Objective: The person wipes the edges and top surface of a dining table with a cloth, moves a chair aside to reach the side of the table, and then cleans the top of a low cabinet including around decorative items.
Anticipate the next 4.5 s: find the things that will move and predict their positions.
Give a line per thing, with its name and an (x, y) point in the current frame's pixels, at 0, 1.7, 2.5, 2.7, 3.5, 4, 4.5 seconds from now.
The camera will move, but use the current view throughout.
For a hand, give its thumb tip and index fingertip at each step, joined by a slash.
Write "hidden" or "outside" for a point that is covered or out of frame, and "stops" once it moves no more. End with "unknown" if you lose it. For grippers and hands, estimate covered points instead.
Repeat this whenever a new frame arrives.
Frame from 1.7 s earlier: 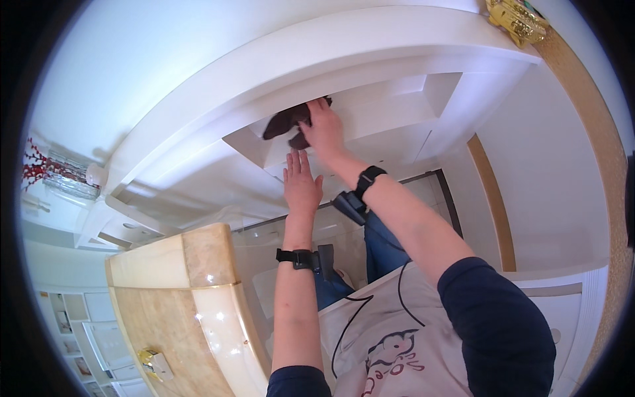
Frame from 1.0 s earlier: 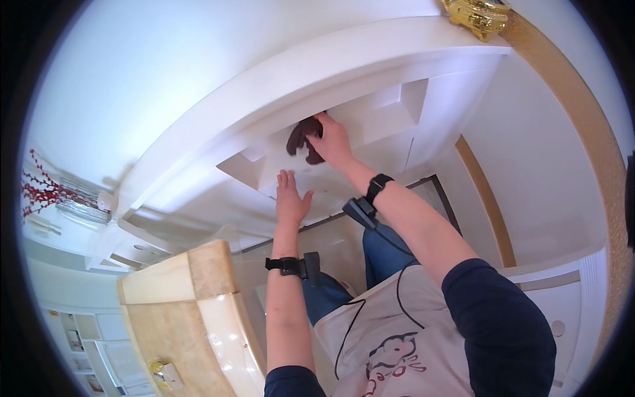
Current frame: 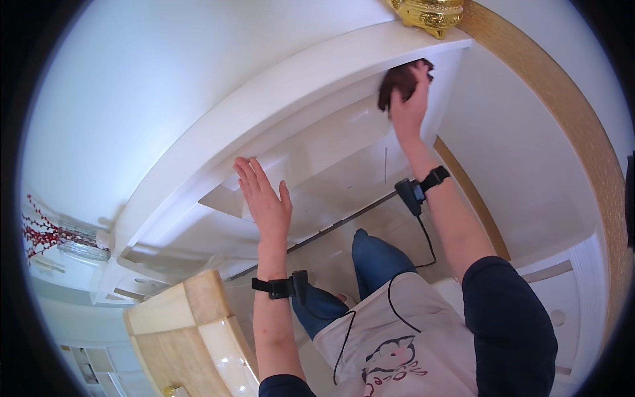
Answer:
dark brown cloth: (402, 82) (256, 121) (231, 135) (198, 158) (143, 224) (143, 224) (170, 196)
left hand: (281, 182)/(253, 157) (195, 178)/(175, 172) (191, 193)/(178, 177) (183, 198)/(168, 181) (138, 260)/(120, 254) (143, 260)/(126, 253) (144, 259)/(128, 254)
right hand: (397, 89)/(412, 68) (240, 133)/(236, 98) (247, 159)/(211, 134) (210, 185)/(182, 164) (149, 236)/(133, 227) (149, 235)/(135, 228) (183, 212)/(158, 205)

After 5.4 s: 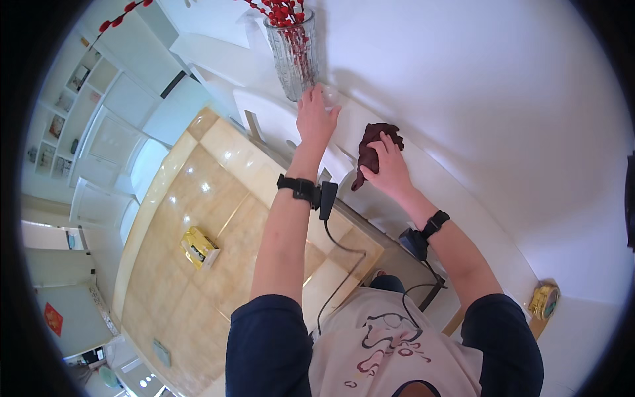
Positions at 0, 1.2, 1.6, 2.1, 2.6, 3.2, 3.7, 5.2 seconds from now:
dark brown cloth: (376, 149) (384, 157) (395, 163) (393, 170) (455, 221) (473, 232) (506, 273) (432, 188)
left hand: (334, 109)/(319, 87) (342, 110)/(327, 89) (326, 116)/(307, 97) (333, 170)/(323, 153) (376, 194)/(367, 170) (427, 215)/(425, 186) (422, 217)/(421, 186) (398, 213)/(391, 179)
right hand: (363, 169)/(371, 144) (390, 180)/(380, 167) (381, 181)/(379, 160) (387, 193)/(384, 175) (444, 238)/(451, 221) (461, 236)/(471, 225) (502, 266)/(511, 262) (415, 197)/(419, 185)

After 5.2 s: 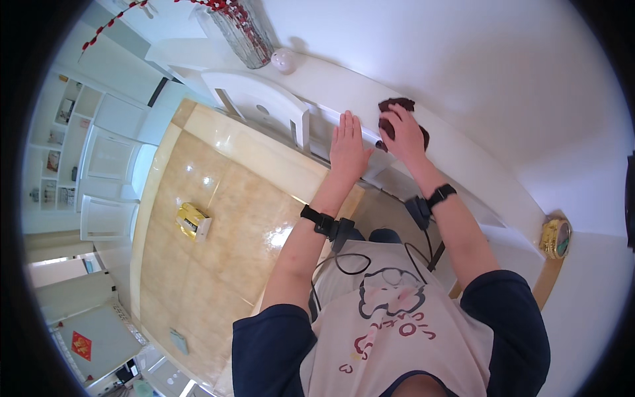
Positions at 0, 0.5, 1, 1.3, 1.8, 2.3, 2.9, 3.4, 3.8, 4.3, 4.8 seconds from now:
dark brown cloth: (399, 119) (379, 111) (369, 112) (366, 104) (362, 103) (285, 94) (319, 183) (299, 170) (265, 154) (256, 96) (265, 95)
left hand: (370, 151)/(354, 116) (365, 150)/(353, 116) (363, 152)/(344, 117) (353, 143)/(335, 110) (347, 141)/(332, 107) (323, 155)/(309, 131) (313, 178)/(300, 157) (297, 181)/(294, 163) (276, 163)/(265, 149) (263, 103)/(250, 89) (274, 103)/(264, 83)
right hand: (383, 131)/(384, 118) (367, 125)/(366, 113) (357, 124)/(356, 111) (351, 114)/(351, 103) (348, 111)/(348, 100) (282, 106)/(282, 97) (320, 186)/(314, 168) (331, 147)/(323, 139) (316, 118)/(313, 97) (313, 126)/(310, 101) (313, 129)/(311, 103)

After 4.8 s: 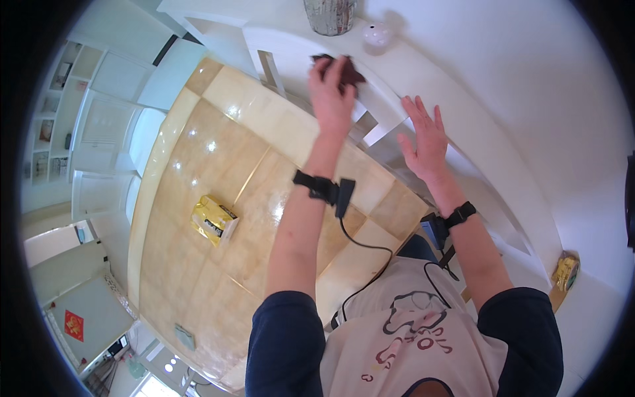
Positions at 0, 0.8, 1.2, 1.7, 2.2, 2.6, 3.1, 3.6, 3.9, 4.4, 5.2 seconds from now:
dark brown cloth: (339, 73) (274, 113) (351, 158) (372, 191) (375, 191) (381, 187) (354, 148) (383, 59) (387, 53) (380, 58) (336, 44)
small round pink ceramic ornament: (377, 37) (377, 37) (377, 37) (377, 37) (380, 41) (438, 70) (436, 69) stops
glass vase with red berry branches: (330, 14) (330, 14) (330, 14) (330, 14) (330, 14) (330, 14) (330, 14) (330, 14) outside outside outside
left hand: (348, 86)/(342, 58) (287, 123)/(277, 105) (353, 178)/(354, 158) (374, 212)/(376, 194) (377, 209)/(382, 192) (381, 210)/(386, 194) (356, 158)/(348, 143) outside outside outside outside
right hand: (399, 134)/(406, 102) (399, 135)/(404, 102) (399, 133)/(406, 100) (393, 82)/(393, 60) (383, 53)/(380, 31) (434, 79)/(437, 53) (374, 27)/(378, 8) (379, 65)/(381, 36) (369, 80)/(363, 60) (375, 66)/(367, 51) (339, 47)/(332, 45)

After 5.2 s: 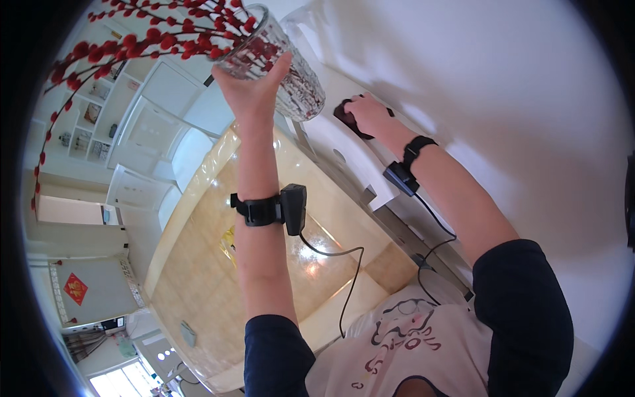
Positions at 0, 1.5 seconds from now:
dark brown cloth: (353, 116) (402, 176)
glass vase with red berry branches: (278, 66) (335, 70)
left hand: (290, 54)/(239, 47) (354, 64)/(297, 47)
right hand: (356, 119)/(350, 116) (415, 180)/(413, 163)

